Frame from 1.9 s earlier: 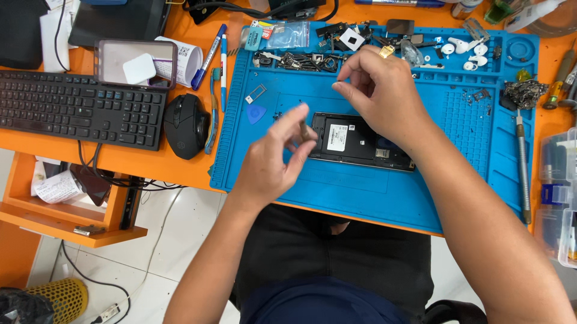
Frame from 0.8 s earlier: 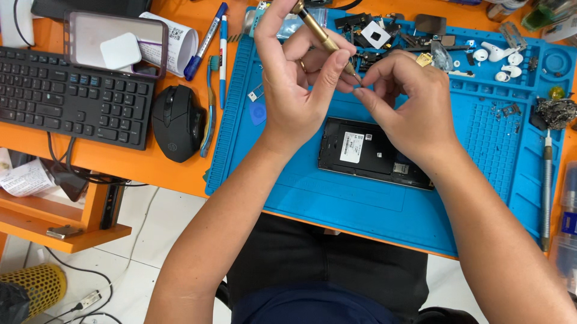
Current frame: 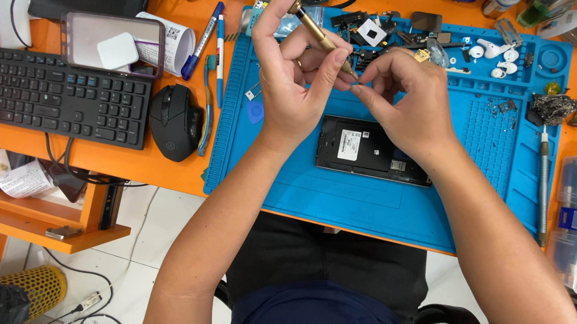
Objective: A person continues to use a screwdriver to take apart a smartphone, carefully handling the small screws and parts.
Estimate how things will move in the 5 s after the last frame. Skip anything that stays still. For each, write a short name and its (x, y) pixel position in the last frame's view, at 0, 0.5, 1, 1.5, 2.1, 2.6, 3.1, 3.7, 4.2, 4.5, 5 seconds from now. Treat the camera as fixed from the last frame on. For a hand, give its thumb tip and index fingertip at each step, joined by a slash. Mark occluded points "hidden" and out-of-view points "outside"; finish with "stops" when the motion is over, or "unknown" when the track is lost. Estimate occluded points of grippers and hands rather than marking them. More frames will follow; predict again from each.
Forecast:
black smartphone with back cover off: (373, 151) (373, 151) (373, 151) (376, 150) (382, 130) (411, 140) (400, 146) (403, 142) (391, 145) stops
gold precision screwdriver: (321, 38) (331, 45) (299, 30) (297, 28) (285, 24) (280, 22) (281, 22) (283, 23) (335, 56) (341, 59) (347, 63)
left hand: (341, 60)/(299, 9) (345, 67)/(309, 13) (317, 44)/(274, 9) (313, 40)/(271, 5) (300, 34)/(257, 3) (295, 29)/(250, 0) (298, 31)/outside (300, 32)/(254, 2) (352, 73)/(337, 26) (358, 76)/(347, 31) (362, 82)/(353, 36)
right hand: (355, 90)/(365, 88) (354, 87)/(367, 87) (370, 137)/(384, 95) (383, 190)/(403, 130) (422, 125)/(424, 63) (407, 99)/(426, 50) (404, 122)/(392, 53) (381, 124)/(365, 86) (358, 140)/(348, 99) (358, 142)/(352, 103) (358, 142)/(354, 105)

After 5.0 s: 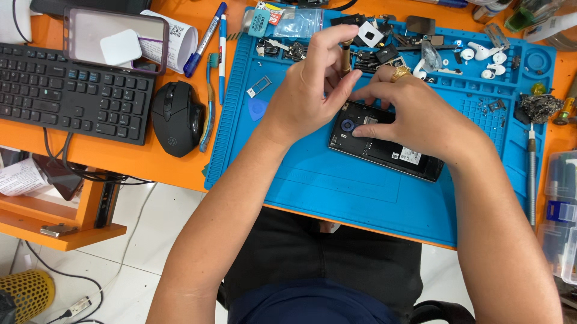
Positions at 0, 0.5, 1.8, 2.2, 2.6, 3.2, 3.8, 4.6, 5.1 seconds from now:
gold precision screwdriver: (346, 61) (353, 65) (303, 28) (304, 41) (303, 41) (331, 51) (334, 52) (348, 61) (356, 67)
left hand: (360, 80)/(353, 35) (358, 73)/(367, 46) (317, 40)/(304, 15) (318, 49)/(313, 15) (318, 47)/(311, 13) (340, 57)/(322, 12) (341, 59)/(324, 14) (357, 80)/(353, 36) (362, 86)/(359, 42)
right hand: (356, 139)/(352, 103) (356, 138)/(351, 102) (355, 133)/(347, 100) (355, 131)/(346, 100) (356, 129)/(348, 99) (343, 109)/(349, 104) (344, 107)/(353, 103) (365, 107)/(364, 95) (362, 110)/(361, 107)

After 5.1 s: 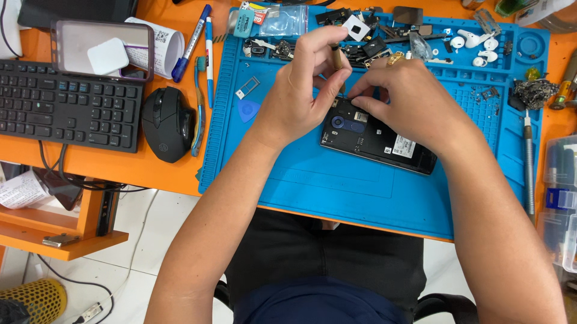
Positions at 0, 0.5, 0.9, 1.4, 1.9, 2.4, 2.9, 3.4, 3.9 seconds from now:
gold precision screwdriver: (341, 62) (353, 68) (349, 65) (352, 64) (352, 63) (338, 49) (291, 36) (299, 49) (305, 50)
left hand: (349, 81)/(342, 36) (359, 78)/(367, 48) (357, 75)/(359, 50) (355, 75)/(364, 49) (360, 79)/(363, 46) (346, 70)/(334, 14) (304, 39)/(296, 14) (312, 41)/(287, 16) (321, 45)/(292, 18)
right hand: (353, 105)/(351, 102) (354, 102)/(351, 98) (353, 102)/(351, 102) (353, 100)/(351, 101) (351, 100)/(359, 101) (353, 102)/(349, 101) (354, 102)/(348, 99) (336, 110)/(334, 92) (332, 107)/(336, 104)

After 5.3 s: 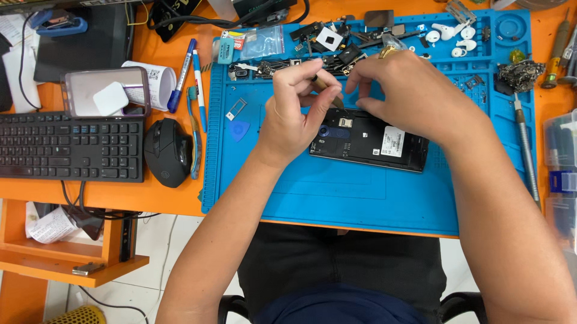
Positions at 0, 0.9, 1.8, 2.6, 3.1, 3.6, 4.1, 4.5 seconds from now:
black smartphone with back cover off: (370, 140) (371, 139) (371, 140) (351, 149) (350, 150) (345, 140) stops
gold precision screwdriver: (327, 91) (349, 97) (351, 97) (343, 100) (316, 86) (276, 83) (265, 80) (262, 79)
left hand: (334, 98)/(321, 69) (352, 102)/(353, 82) (351, 100)/(354, 85) (342, 104)/(334, 94) (320, 99)/(309, 62) (283, 74)/(285, 70) (268, 68)/(272, 66) (268, 75)/(277, 73)
right hand: (365, 105)/(353, 98) (356, 110)/(358, 108) (351, 115)/(358, 108) (345, 121)/(343, 106) (338, 125)/(339, 107) (334, 127)/(332, 109) stops

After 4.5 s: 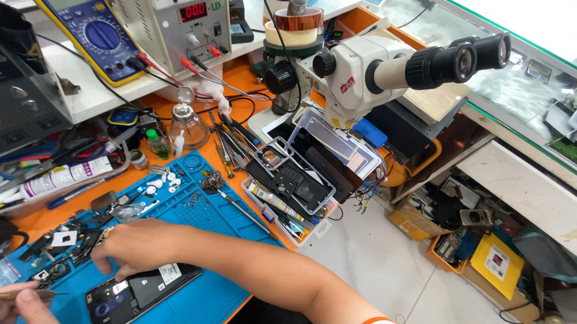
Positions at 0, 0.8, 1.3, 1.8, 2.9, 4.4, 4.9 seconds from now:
black smartphone with back cover off: (142, 290) (129, 285) (124, 287) (121, 289) (118, 293) (119, 288) (119, 288)
gold precision screwdriver: (29, 295) outside outside outside outside (30, 290) (51, 283)
left hand: (35, 287)/(50, 276) outside outside outside outside (58, 286)/(13, 278) (78, 282)/(42, 271)
right hand: (122, 284)/(110, 274) (96, 276)/(86, 276) (99, 273)/(91, 273) (92, 279)/(82, 276) (75, 295)/(78, 287) (80, 257)/(93, 252) (86, 258)/(90, 255)

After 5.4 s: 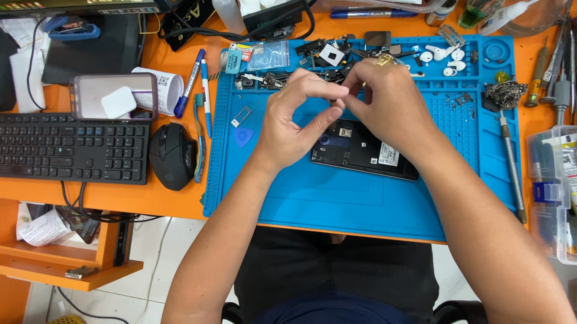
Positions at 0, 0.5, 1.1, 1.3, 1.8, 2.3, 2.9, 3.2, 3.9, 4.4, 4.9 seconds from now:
gold precision screwdriver: (337, 103) (334, 104) (336, 104) (335, 102) (335, 100) (297, 82) (294, 79) (292, 79) (307, 115) (311, 118) (326, 121)
left hand: (341, 113)/(345, 95) (336, 112)/(343, 98) (341, 115)/(347, 96) (342, 115)/(350, 94) (343, 111)/(348, 91) (312, 89)/(281, 51) (308, 86)/(270, 57) (307, 85)/(271, 55) (318, 112)/(312, 108) (325, 110)/(321, 115) (341, 128)/(341, 124)
right hand: (340, 101)/(346, 99) (342, 100)/(342, 101) (343, 100)/(344, 98) (344, 99)/(345, 96) (340, 98)/(342, 96) (333, 103)/(342, 99) (325, 116)/(335, 109) (324, 115)/(335, 109) (335, 133)/(327, 119) (336, 131)/(335, 121) (336, 132)/(332, 121)

